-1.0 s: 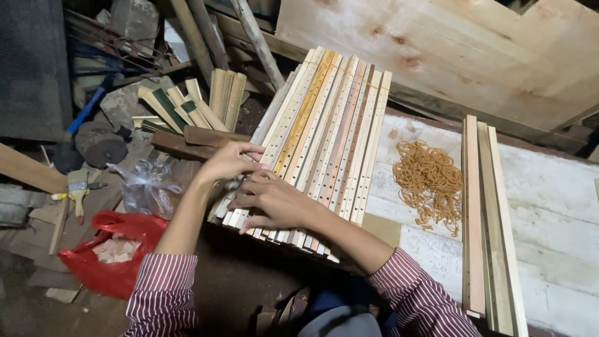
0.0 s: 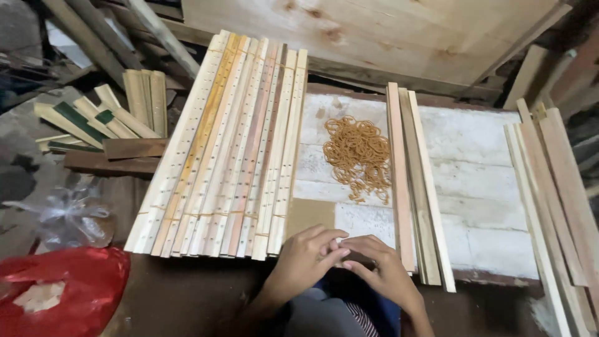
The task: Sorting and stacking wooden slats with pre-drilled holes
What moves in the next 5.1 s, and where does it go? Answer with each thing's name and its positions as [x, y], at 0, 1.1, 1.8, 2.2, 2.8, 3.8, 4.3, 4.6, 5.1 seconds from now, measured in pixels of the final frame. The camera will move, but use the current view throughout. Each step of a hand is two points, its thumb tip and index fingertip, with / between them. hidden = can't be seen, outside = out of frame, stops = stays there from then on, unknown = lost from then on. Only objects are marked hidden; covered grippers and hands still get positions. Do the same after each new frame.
pair of pale drilled wooden slats: [535, 223] [535, 223] [511, 193] [456, 171] [413, 153] [385, 209] [272, 188] [266, 188] [264, 187]
left hand: [346, 251]/[347, 238] [489, 291]/[486, 283] [510, 284]/[488, 254] [454, 226]/[462, 216] [426, 217]/[400, 196] [313, 215]/[329, 198] [210, 193]/[219, 176] [335, 206]/[348, 177] [372, 205]/[374, 187]
right hand: [345, 265]/[340, 245] [543, 296]/[570, 280] [501, 275]/[519, 271] [457, 252]/[469, 229] [412, 244]/[422, 220] [469, 208]/[458, 192] [409, 193]/[422, 180] [406, 193]/[431, 182] [439, 199]/[418, 180]

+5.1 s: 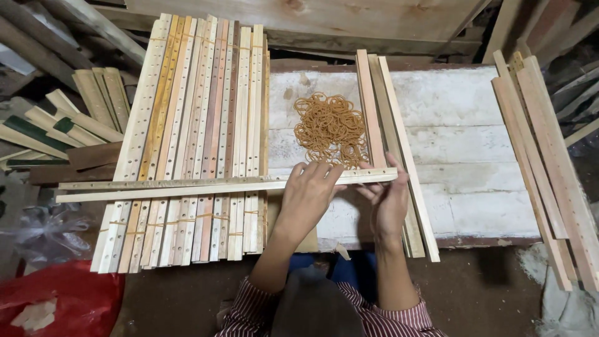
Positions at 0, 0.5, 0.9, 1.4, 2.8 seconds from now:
left hand: [343, 189]/[343, 170] [344, 187]/[342, 168] [344, 187]/[341, 168] [349, 188]/[345, 169] [327, 176]/[354, 159]
right hand: [409, 174]/[390, 156] [347, 167]/[342, 153] [360, 180]/[357, 169] [338, 166]/[337, 159] [375, 228]/[347, 243]

